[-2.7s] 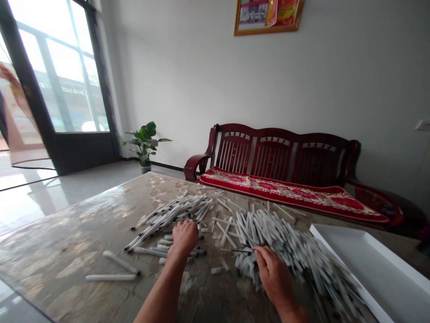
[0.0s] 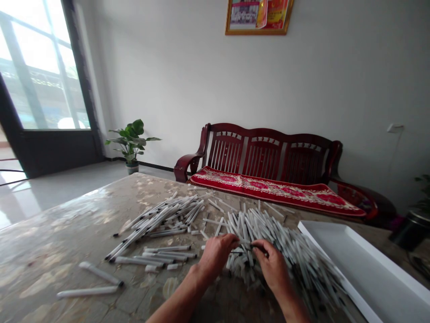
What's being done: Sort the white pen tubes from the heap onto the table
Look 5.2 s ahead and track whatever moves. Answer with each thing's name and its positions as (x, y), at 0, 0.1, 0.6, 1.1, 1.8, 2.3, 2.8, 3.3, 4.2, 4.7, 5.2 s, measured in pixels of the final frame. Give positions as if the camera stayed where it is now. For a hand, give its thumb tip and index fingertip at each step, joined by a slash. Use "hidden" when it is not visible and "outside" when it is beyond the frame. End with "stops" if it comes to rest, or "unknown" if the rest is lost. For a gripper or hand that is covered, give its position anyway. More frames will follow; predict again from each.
white pen tube: (240, 241) (239, 243) (240, 242) (208, 218) (228, 234) (211, 222) (199, 210) hidden hidden hidden hidden
left hand: (236, 242)/(239, 244) (237, 244)/(239, 245) (237, 246)/(239, 244) (212, 217)/(212, 216) (226, 225)/(222, 221) (212, 221)/(207, 218) (205, 213)/(205, 208) (198, 238)/(206, 223) (202, 202)/(197, 193) (203, 206)/(198, 200) (210, 226)/(210, 215)
right hand: (254, 247)/(251, 246) (253, 251)/(249, 248) (258, 243)/(255, 245) (273, 240)/(273, 239) (242, 247)/(237, 264) (257, 245)/(254, 243) (261, 245)/(255, 242) (237, 261)/(232, 260) (243, 258)/(237, 256) unknown

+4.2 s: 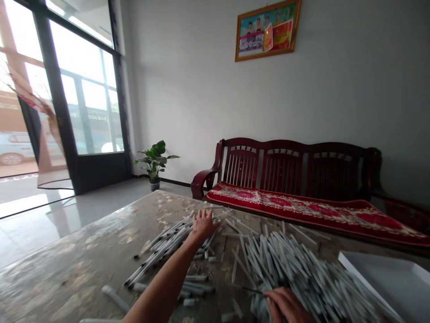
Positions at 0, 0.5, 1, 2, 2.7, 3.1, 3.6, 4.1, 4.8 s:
white pen tube: hidden hidden hidden (226, 234) (255, 271) (249, 271) stops
left hand: (219, 222)/(213, 211) (220, 226)/(215, 219) (228, 251)/(228, 237) (228, 242)/(228, 249) (255, 268)/(250, 267) stops

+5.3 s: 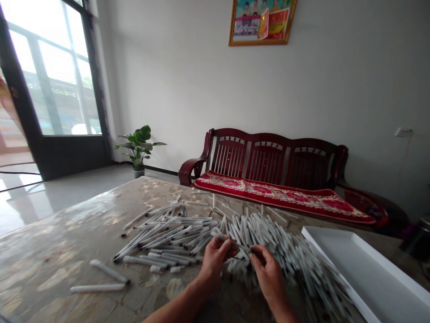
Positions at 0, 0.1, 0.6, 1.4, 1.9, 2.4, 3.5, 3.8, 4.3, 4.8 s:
white pen tube: (230, 241) (231, 241) (232, 242) (229, 239) (216, 231) (207, 228) (234, 242) (233, 244) stops
left hand: (233, 240)/(229, 240) (233, 240)/(229, 240) (232, 239)/(229, 243) (231, 238)/(227, 240) (223, 230)/(219, 234) (214, 225)/(210, 230) (228, 232)/(232, 234) (228, 233)/(228, 236) (227, 232)/(228, 235) (223, 229)/(224, 236)
right hand: (252, 251)/(250, 249) (255, 249)/(250, 249) (254, 253)/(251, 250) (256, 255)/(252, 250) (265, 247)/(261, 249) (270, 247)/(267, 250) (251, 251)/(248, 267) (246, 251)/(244, 267) (248, 250)/(242, 259) (241, 258)/(235, 257)

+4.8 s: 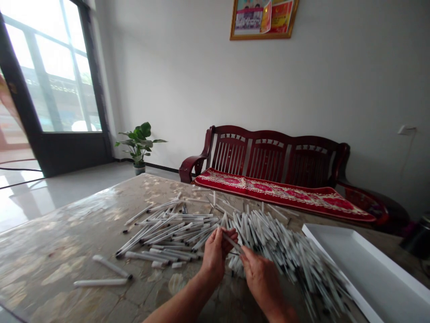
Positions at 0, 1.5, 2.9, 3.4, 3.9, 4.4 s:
left hand: (224, 226)/(225, 233) (221, 247)/(231, 232) (230, 245)/(233, 243) (229, 240)/(231, 242) (234, 234)/(233, 235) (236, 238)/(234, 238)
right hand: (242, 254)/(236, 254) (260, 229)/(257, 224) (255, 243)/(249, 247) (257, 246)/(251, 247) (254, 246)/(249, 253) (247, 249)/(245, 257)

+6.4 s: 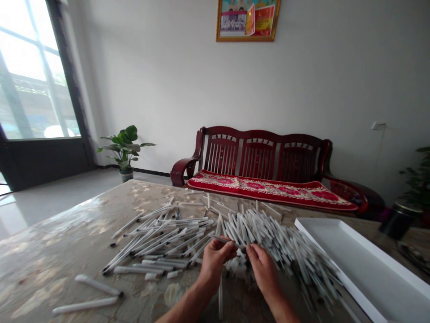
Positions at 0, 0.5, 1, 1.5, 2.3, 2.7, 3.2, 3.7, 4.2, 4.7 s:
white pen tube: (229, 241) (221, 239) (210, 231) (210, 232) hidden hidden hidden hidden hidden hidden
left hand: (235, 242)/(230, 243) (229, 237)/(224, 241) (218, 230)/(214, 233) (221, 230)/(220, 224) (202, 248)/(202, 249) (202, 244)/(203, 246) (231, 240)/(229, 240) stops
right hand: (248, 245)/(243, 250) (250, 253)/(247, 250) (259, 243)/(258, 247) (265, 242)/(263, 239) (226, 293)/(219, 282) (232, 273)/(222, 265) (269, 238)/(267, 234) (245, 250)/(243, 260) (246, 249)/(243, 251) (246, 247)/(243, 246)

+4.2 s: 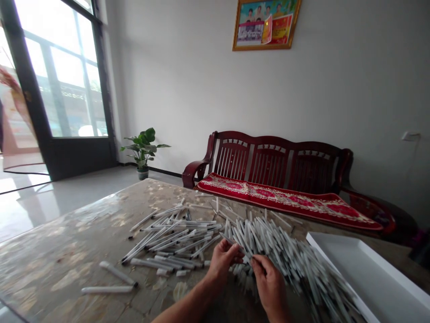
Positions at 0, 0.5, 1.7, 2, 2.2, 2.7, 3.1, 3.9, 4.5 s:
white pen tube: (236, 248) (236, 246) (230, 243) (234, 246) (236, 248) (207, 228) (215, 232) hidden hidden
left hand: (240, 245)/(237, 248) (239, 245)/(236, 247) (235, 240)/(232, 246) (239, 243)/(235, 247) (242, 246)/(238, 249) (216, 226)/(215, 227) (219, 236)/(221, 231) (218, 239)/(220, 238) (247, 266)/(244, 263)
right hand: (253, 259)/(249, 261) (254, 257)/(250, 255) (258, 261)/(257, 261) (258, 262)/(255, 259) (258, 260)/(255, 262) (276, 256)/(275, 257) (268, 256)/(267, 256) (255, 263)/(251, 261) (252, 261)/(248, 266)

